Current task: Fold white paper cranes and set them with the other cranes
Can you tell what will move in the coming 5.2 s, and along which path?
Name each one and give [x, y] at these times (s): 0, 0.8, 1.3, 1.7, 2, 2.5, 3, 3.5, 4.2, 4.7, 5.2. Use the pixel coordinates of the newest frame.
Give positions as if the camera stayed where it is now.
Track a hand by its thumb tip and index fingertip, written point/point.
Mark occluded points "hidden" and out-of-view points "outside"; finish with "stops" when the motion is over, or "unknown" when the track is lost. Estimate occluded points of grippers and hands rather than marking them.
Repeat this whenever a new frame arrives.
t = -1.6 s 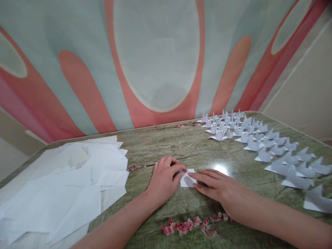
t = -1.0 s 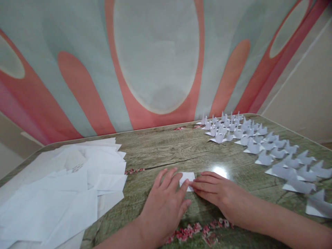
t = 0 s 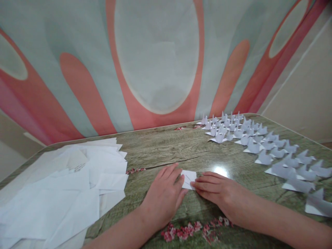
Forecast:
small folded white paper: [189, 179] [189, 181] [191, 183] stops
left hand: [187, 191]/[187, 178] [188, 190]/[189, 168] [190, 189]/[196, 180] [194, 196]/[195, 184] [192, 194]/[193, 191] [195, 203]/[190, 197] [191, 193]/[189, 195] [189, 189]/[188, 192] stops
right hand: [208, 201]/[192, 195] [200, 185]/[198, 177] [199, 188]/[200, 190] [204, 186]/[200, 188] [202, 191]/[202, 193] [202, 190]/[199, 193] [201, 192]/[200, 193] [200, 189]/[201, 192] [202, 187]/[202, 189] [202, 186]/[201, 188] [200, 189]/[202, 192]

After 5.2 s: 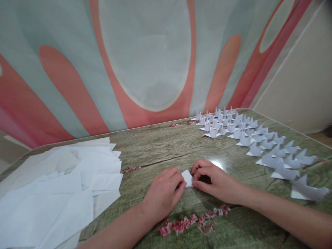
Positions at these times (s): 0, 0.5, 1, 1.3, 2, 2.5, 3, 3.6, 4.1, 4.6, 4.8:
left hand: [184, 184]/[184, 187] [184, 184]/[185, 184] [184, 184]/[186, 185] [184, 183]/[186, 185] [184, 184]/[185, 185] [184, 187]/[186, 182] [182, 194]/[188, 186] [193, 209]/[188, 187] [192, 205]/[188, 187] stops
right hand: [195, 184]/[197, 187] [197, 183]/[197, 185] [196, 183]/[196, 184] [196, 183]/[196, 184] [197, 186]/[191, 186] [198, 194]/[188, 187] [198, 195]/[188, 187] [201, 198]/[189, 187] [202, 200]/[188, 188] [202, 196]/[190, 189] [199, 196]/[188, 188]

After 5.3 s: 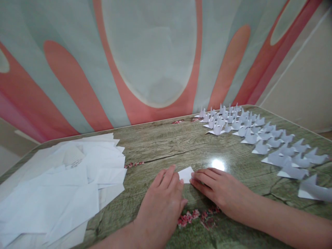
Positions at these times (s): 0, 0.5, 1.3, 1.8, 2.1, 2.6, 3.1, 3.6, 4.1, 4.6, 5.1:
small folded white paper: [186, 175] [186, 175] [188, 175] [190, 176] [192, 181] [191, 182] [191, 184] [189, 181] stops
left hand: [186, 199]/[184, 182] [179, 185]/[183, 182] [186, 195]/[185, 185] [185, 194]/[185, 190] [185, 189]/[187, 178] [187, 186]/[188, 172] [188, 187]/[189, 183] [185, 187]/[190, 178] [185, 187]/[189, 181] [190, 191]/[190, 183] [191, 196]/[192, 182]
right hand: [201, 193]/[190, 183] [202, 192]/[190, 182] [204, 191]/[195, 183] [203, 174]/[188, 164] [201, 175]/[189, 171] [204, 182]/[192, 182] [201, 188]/[194, 189] [197, 185]/[194, 187] [194, 179]/[196, 183] [194, 178]/[196, 182] [194, 179]/[195, 180]

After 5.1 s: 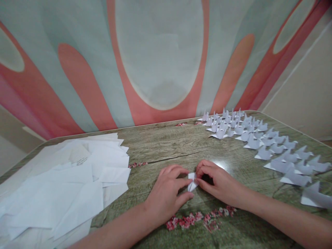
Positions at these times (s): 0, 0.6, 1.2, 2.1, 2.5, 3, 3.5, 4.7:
left hand: [194, 198]/[196, 184] [201, 219]/[197, 189] [203, 219]/[198, 188] [202, 217]/[198, 190] [201, 216]/[198, 190] [201, 215]/[198, 189] [196, 214]/[192, 197] [191, 199]/[196, 192]
right hand: [198, 181]/[198, 182] [198, 180]/[198, 183] [198, 180]/[198, 182] [200, 178]/[200, 180] [202, 175]/[200, 177] [203, 189]/[191, 181] [203, 191]/[192, 180] [200, 182]/[196, 174]

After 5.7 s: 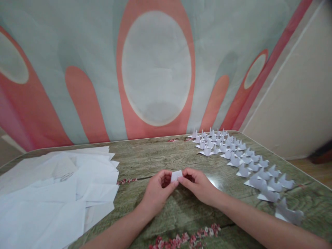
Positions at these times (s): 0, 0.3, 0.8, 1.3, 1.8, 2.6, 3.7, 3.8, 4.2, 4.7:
small folded white paper: [176, 176] [176, 182] [177, 181] [177, 184] [176, 181] [173, 187] [176, 185] [177, 186] [177, 189] [180, 185]
left hand: [180, 181]/[176, 177] [176, 179]/[175, 181] [175, 178]/[173, 181] [177, 182]/[175, 184] [175, 180]/[173, 181] [178, 185]/[175, 185] [176, 189]/[173, 180] [177, 189]/[173, 181] [177, 189]/[174, 182] [178, 186]/[173, 187]
right hand: [180, 178]/[182, 183] [179, 180]/[184, 184] [178, 184]/[182, 192] [181, 180]/[182, 179] [180, 183]/[178, 182] [178, 186]/[179, 191] [180, 180]/[179, 186] [181, 180]/[178, 185] [180, 183]/[180, 188] [182, 178]/[183, 184]

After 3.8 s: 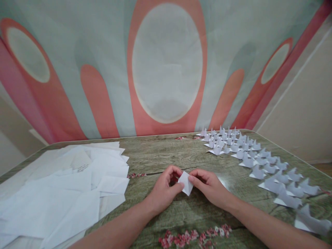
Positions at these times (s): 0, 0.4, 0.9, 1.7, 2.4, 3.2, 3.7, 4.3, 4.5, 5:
small folded white paper: [186, 183] [186, 186] [189, 183] [188, 179] [184, 173] [185, 173] [185, 174] [186, 175] stops
left hand: [186, 186]/[182, 178] [187, 186]/[183, 179] [187, 183]/[182, 184] [183, 177]/[179, 174] [178, 173]/[180, 169] [179, 173]/[181, 170] [180, 173]/[182, 169] [184, 183]/[187, 172] stops
right hand: [190, 177]/[187, 182] [189, 180]/[189, 186] [191, 176]/[191, 182] [189, 177]/[192, 184] [193, 175]/[187, 164] [194, 172]/[186, 165] [194, 173]/[187, 166] [194, 174]/[187, 171] [194, 175]/[187, 172] [193, 177]/[188, 175]

